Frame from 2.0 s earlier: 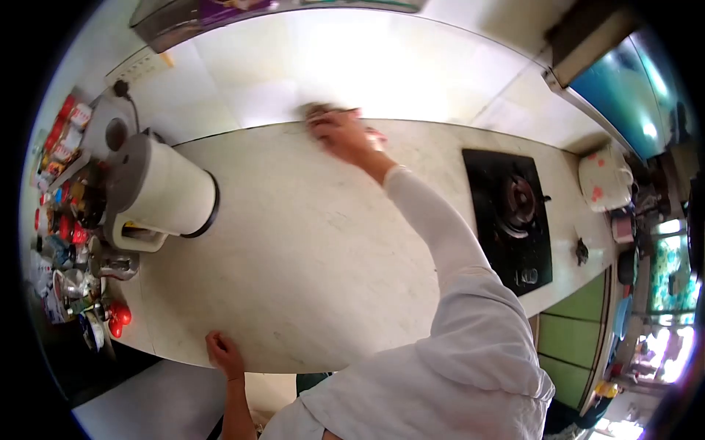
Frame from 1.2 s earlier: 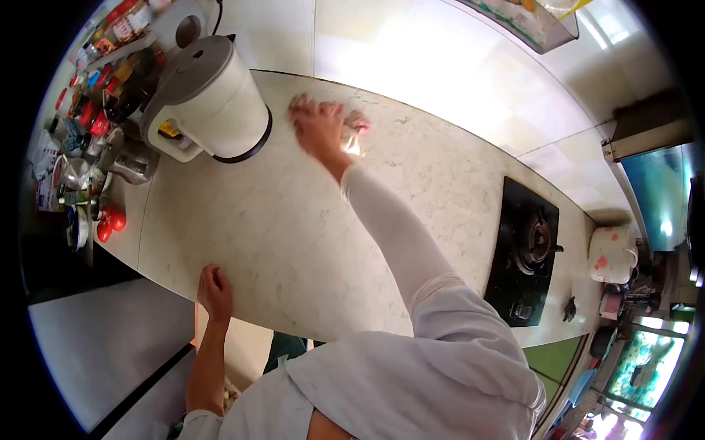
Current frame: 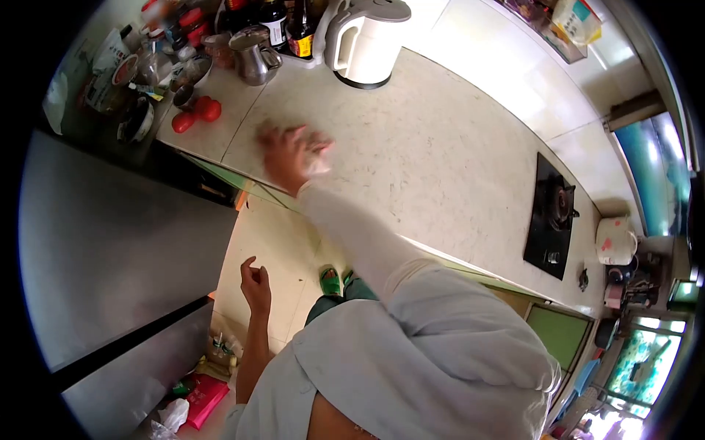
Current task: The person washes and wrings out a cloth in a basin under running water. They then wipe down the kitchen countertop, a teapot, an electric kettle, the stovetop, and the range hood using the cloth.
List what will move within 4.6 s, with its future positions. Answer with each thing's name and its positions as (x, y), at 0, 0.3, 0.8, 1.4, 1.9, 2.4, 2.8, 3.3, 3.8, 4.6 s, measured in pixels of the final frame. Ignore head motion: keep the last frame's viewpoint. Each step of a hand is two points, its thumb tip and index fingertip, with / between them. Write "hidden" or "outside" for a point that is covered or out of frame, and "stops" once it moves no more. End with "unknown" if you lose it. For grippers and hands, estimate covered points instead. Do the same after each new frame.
pink and white cloth: (297, 147) (425, 184) (419, 221) (484, 223) (529, 242) (499, 253) (557, 279) (569, 278) (581, 279) (581, 279)
dark steel wool scrubber: (583, 279) (583, 279) (583, 279) (583, 279) (583, 279) (583, 279) (583, 279) (583, 279) (586, 273) (643, 241)
left hand: (262, 269)/(255, 259) (217, 267)/(210, 259) (306, 209)/(303, 196) (430, 225)/(429, 213) (428, 242)/(424, 234) (459, 238)/(457, 228) (479, 240)/(479, 232) (533, 247)/(537, 245) (576, 261)/(585, 247) (526, 230)/(523, 216)
right hand: (269, 152)/(267, 134) (404, 175)/(404, 163) (390, 228)/(390, 214) (464, 228)/(461, 218) (513, 246)/(514, 236) (483, 259)/(481, 250) (550, 288)/(553, 281) (563, 285)/(564, 279) (590, 278)/(597, 275) (648, 239)/(654, 239)

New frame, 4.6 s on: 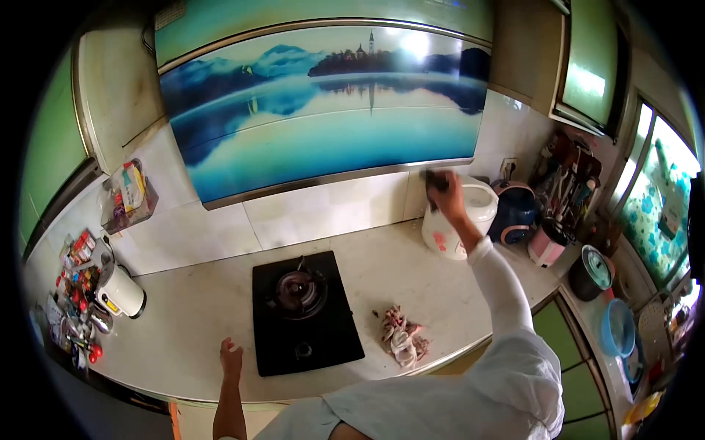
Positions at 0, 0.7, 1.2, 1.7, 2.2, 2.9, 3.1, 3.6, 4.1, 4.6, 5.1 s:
dark steel wool scrubber: (436, 183) (275, 10) (238, 11) outside (196, 7) outside outside (195, 5) (180, 20) (140, 80) (166, 56)
left hand: (240, 350)/(230, 340) (247, 385)/(230, 375) (246, 386)/(231, 375) (239, 384)/(229, 373) (244, 387)/(231, 374) (241, 387)/(229, 375) (252, 389)/(239, 376) (243, 388)/(229, 375) stops
right hand: (429, 171)/(437, 157) (272, 16)/outside (250, 16)/(250, 1) outside outside outside (156, 24)/(158, 9) (201, 5)/outside (184, 22)/(180, 9) (151, 83)/(143, 74) (179, 58)/(167, 51)

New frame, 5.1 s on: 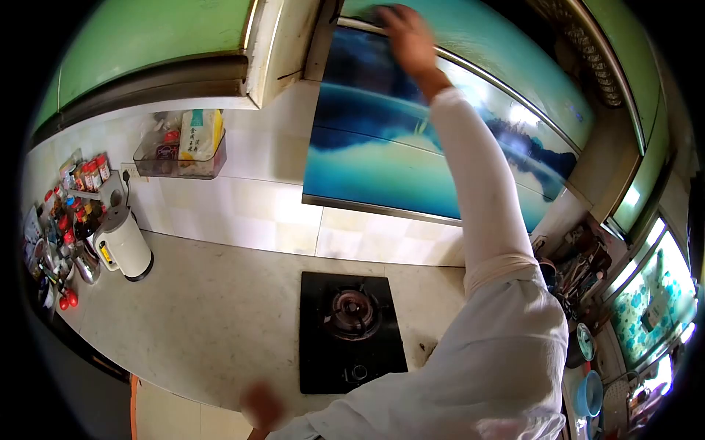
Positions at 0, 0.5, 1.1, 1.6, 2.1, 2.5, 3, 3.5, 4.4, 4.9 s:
dark steel wool scrubber: (386, 15) (494, 62) hidden hidden hidden (564, 101) (543, 97) (516, 72) (546, 90) (558, 98)
left hand: (274, 399)/(264, 384) (274, 400)/(263, 383) (272, 396)/(267, 384) (275, 395)/(268, 384) (286, 396)/(272, 383) (286, 393)/(268, 386) (286, 394)/(270, 387) (293, 395)/(276, 389) (347, 396)/(324, 405) (324, 399)/(306, 400)
right hand: (388, 27)/(381, 9) (490, 65)/(496, 54) (487, 56)/(492, 43) (470, 19)/(477, 7) (517, 50)/(525, 41) (563, 98)/(564, 89) (548, 108)/(554, 98) (527, 79)/(526, 67) (572, 101)/(577, 95) (563, 106)/(569, 97)

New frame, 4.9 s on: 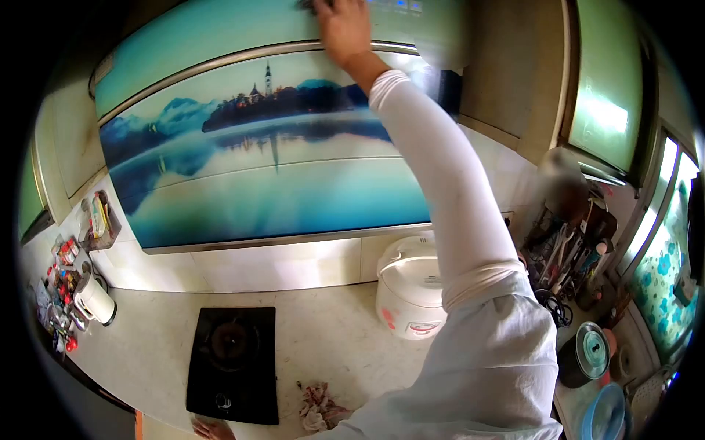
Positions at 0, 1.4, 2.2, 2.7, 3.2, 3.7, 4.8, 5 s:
dark steel wool scrubber: (315, 4) (426, 25) (377, 7) (433, 11) (423, 1) (418, 6) (452, 15) (439, 34)
right hand: (339, 7)/outside (416, 28)/(418, 24) (365, 12)/(360, 2) (415, 5)/outside outside outside (441, 14)/outside (441, 36)/(445, 20)

